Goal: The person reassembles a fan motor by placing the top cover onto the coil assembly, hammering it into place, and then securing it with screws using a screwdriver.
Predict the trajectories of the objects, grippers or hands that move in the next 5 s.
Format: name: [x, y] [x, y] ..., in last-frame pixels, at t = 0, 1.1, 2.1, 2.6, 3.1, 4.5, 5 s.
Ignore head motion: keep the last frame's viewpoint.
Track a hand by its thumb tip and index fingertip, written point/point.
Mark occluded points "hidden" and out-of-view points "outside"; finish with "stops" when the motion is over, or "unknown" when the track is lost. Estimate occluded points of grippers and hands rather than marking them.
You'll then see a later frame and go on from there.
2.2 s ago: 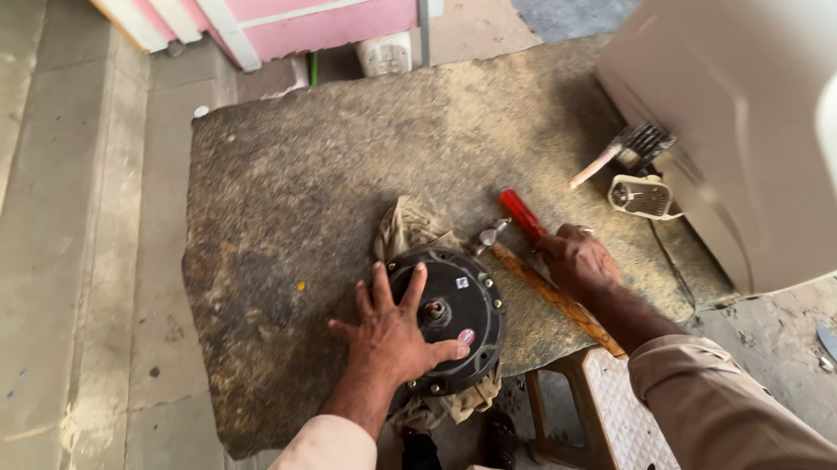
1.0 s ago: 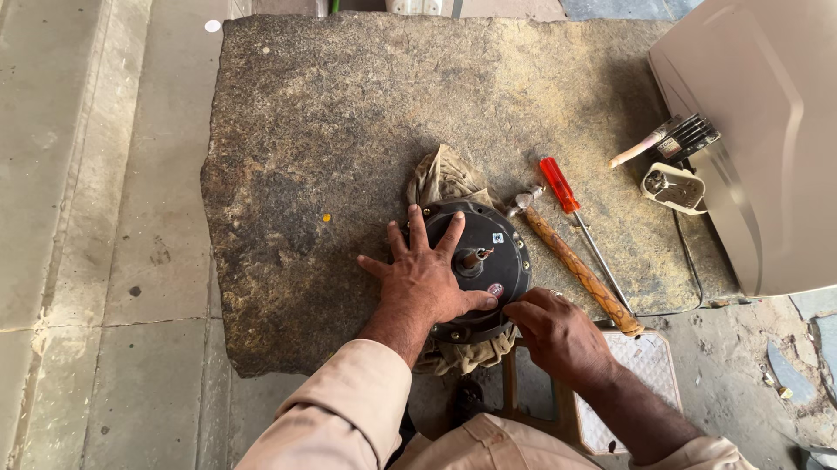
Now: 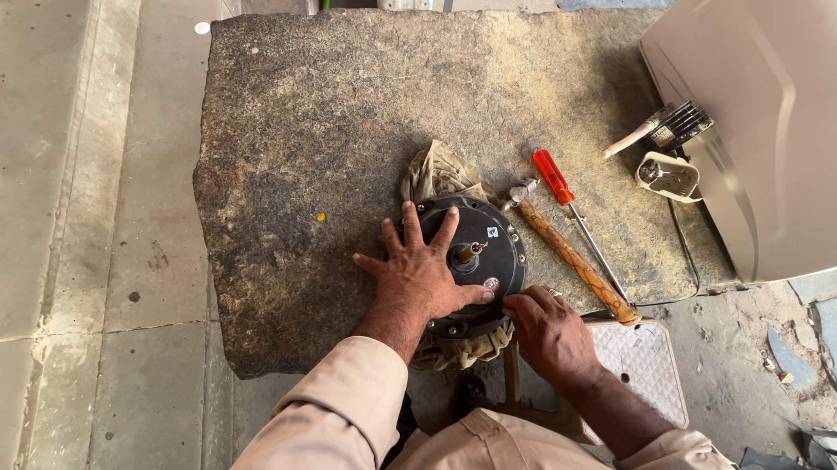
round black fan motor: [458, 266] [458, 266] [458, 266] [468, 263] [450, 280] [403, 315] [394, 329]
left hand: [492, 301]/[452, 210] [494, 296]/[451, 211] [491, 295]/[449, 209] [452, 221]/[419, 195] [442, 238]/[415, 235] unknown
right hand: [507, 315]/[505, 305] [509, 313]/[509, 303] [503, 305]/[514, 300] [550, 329]/[550, 326] [512, 320]/[501, 325] [474, 360]/[469, 350] [490, 363]/[496, 333]

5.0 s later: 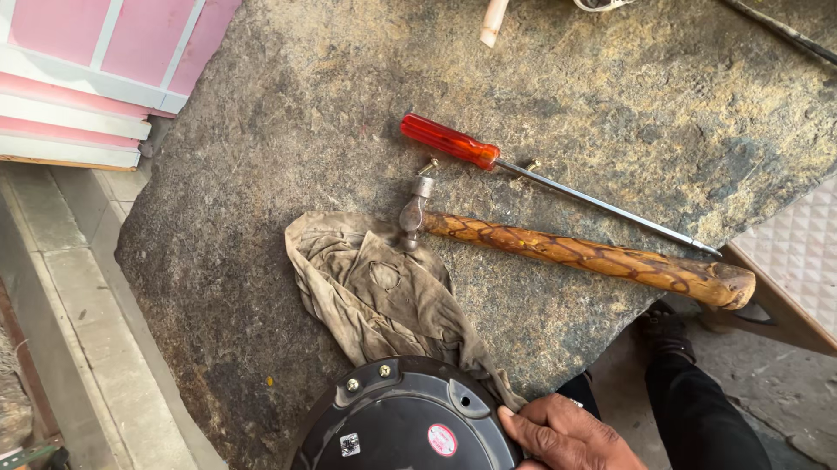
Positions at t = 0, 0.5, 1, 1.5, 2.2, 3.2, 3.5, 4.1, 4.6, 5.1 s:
round black fan motor: [405, 437] [412, 442] [418, 433] [421, 434] [420, 431] [418, 430] [420, 431] [414, 421] [412, 426] [413, 430]
wooden-handled hammer: [573, 251] [573, 251] [573, 251] [573, 251] [573, 251] [573, 251] [573, 251] [552, 200] [540, 213] [729, 455]
left hand: [325, 428]/[320, 429] [326, 419]/[325, 420] [328, 417]/[331, 418] [329, 416]/[334, 417] [329, 419]/[342, 409] [340, 369]/[367, 383] [340, 369]/[367, 379] [337, 361]/[349, 354] [332, 354]/[346, 352] [333, 354]/[343, 349]
right hand: [515, 457]/[495, 417] [502, 468]/[487, 415] [507, 466]/[494, 401] [510, 466]/[494, 403] [502, 449]/[499, 394] [509, 431]/[513, 372] [511, 430]/[511, 372] [539, 173]/[515, 161] [484, 220]/[502, 186] outside/[652, 458]

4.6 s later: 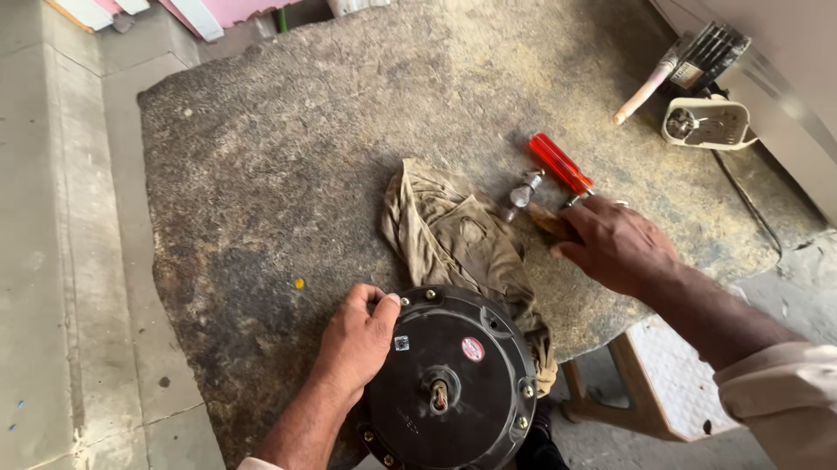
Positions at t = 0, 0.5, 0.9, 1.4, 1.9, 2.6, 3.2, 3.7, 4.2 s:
round black fan motor: [445, 379] [443, 382] [442, 378] [450, 389] [445, 378] [452, 383] [462, 360] [456, 359] [454, 365]
wooden-handled hammer: [595, 251] [673, 434] [648, 377] [651, 403] [643, 371] [683, 379] [656, 309] [654, 325] [654, 325]
left hand: [394, 296]/[387, 302] [392, 297]/[384, 299] [391, 297]/[385, 299] [388, 296]/[387, 302] [389, 297]/[388, 303] [390, 297]/[388, 304] [414, 285]/[410, 290] [408, 293]/[404, 297] [442, 391]/[429, 328]
right hand: [553, 240]/[567, 223] [659, 469]/[621, 435] [632, 440]/[608, 397] [633, 422]/[605, 375] [636, 423]/[611, 379] [651, 396]/[627, 351] [608, 322]/[599, 286] [602, 247]/[603, 230] [573, 209]/[575, 217]

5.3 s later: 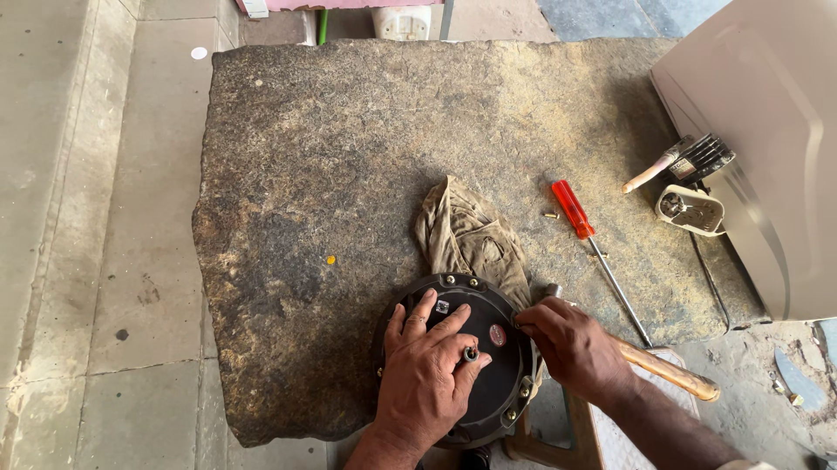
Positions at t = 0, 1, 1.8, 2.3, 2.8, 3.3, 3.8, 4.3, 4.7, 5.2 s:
round black fan motor: [459, 359] [459, 359] [460, 359] [472, 330] [480, 310] stops
wooden-handled hammer: [630, 354] [630, 354] [630, 354] [614, 365] [614, 373] stops
red-handled screwdriver: [594, 245] [594, 245] [594, 245] [594, 245] [593, 222] [757, 183] [645, 232] [641, 234] [637, 235] [684, 237]
small brass screw: [517, 322] [518, 323] [524, 324] [539, 300] [551, 280] hidden hidden hidden hidden hidden
left hand: [485, 358]/[470, 353] [488, 357]/[472, 350] [483, 354]/[471, 346] [496, 320]/[482, 313] [511, 297]/[498, 288] [602, 269]/[598, 240] [582, 271]/[567, 268] [580, 272]/[568, 264] [579, 272]/[566, 266] [547, 279]/[535, 245]
right hand: [523, 329]/[522, 322] [522, 331]/[522, 322] [548, 326]/[550, 314] [578, 348]/[579, 335] [565, 201]/[566, 178] [754, 174]/outside [682, 221]/[782, 140] [676, 224]/[769, 146] [672, 227]/[759, 150] [676, 214]/[743, 185]

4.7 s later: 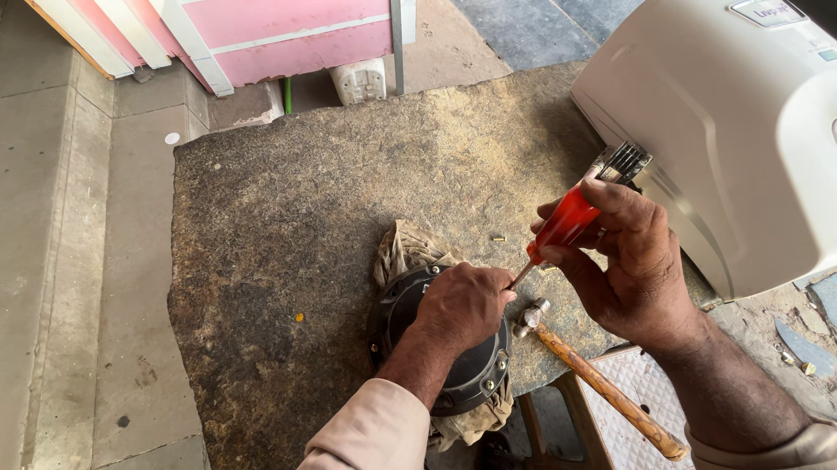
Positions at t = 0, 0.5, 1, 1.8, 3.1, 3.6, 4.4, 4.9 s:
red-handled screwdriver: [534, 260] [541, 266] [527, 276] [526, 278] [517, 266] [534, 247] [512, 260] [514, 247]
small brass screw: hidden hidden [485, 312] [489, 318] [486, 307] [485, 300] [481, 294] [485, 285]
left hand: [513, 293]/[504, 289] [484, 305]/[471, 274] [450, 327]/[447, 305] [452, 328]/[450, 313] [461, 328]/[442, 323] [492, 346]/[423, 287] [490, 337]/[428, 286] [493, 338]/[432, 287]
right hand: [551, 252]/[582, 187] [544, 243]/[583, 214] [536, 226]/[581, 220] [544, 216]/[577, 216] [541, 242]/[574, 227] [601, 215]/[576, 239] [580, 237]/[585, 224] [615, 235]/[579, 234]

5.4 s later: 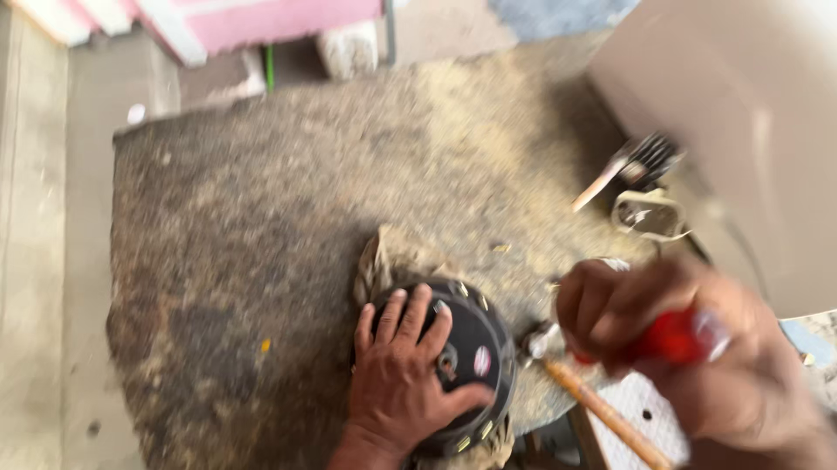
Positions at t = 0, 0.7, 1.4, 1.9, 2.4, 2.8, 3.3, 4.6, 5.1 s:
round black fan motor: [435, 366] [445, 364] [452, 374] [448, 367] stops
red-handled screwdriver: [615, 350] [594, 264] [595, 270] [595, 270] [595, 270] [595, 270] [595, 270] [732, 323] [596, 321]
small brass screw: [501, 247] [501, 247] [516, 281] [516, 339] [513, 337] [513, 338] [517, 346] hidden hidden
left hand: [491, 396]/[444, 311] [457, 372]/[454, 354] [481, 383]/[456, 356] [484, 384]/[449, 338] [485, 384]/[449, 339] [484, 383]/[448, 338] [483, 384]/[448, 337] [583, 323]/[577, 267] [551, 337]/[543, 321]
right hand: [769, 368]/[635, 331] [626, 293]/[636, 283] [522, 281]/[517, 279] [515, 346]/[519, 344] [520, 352]/[514, 340] [518, 353]/[517, 340] [516, 349]/[515, 340] [794, 300]/outside [662, 328]/[720, 260]

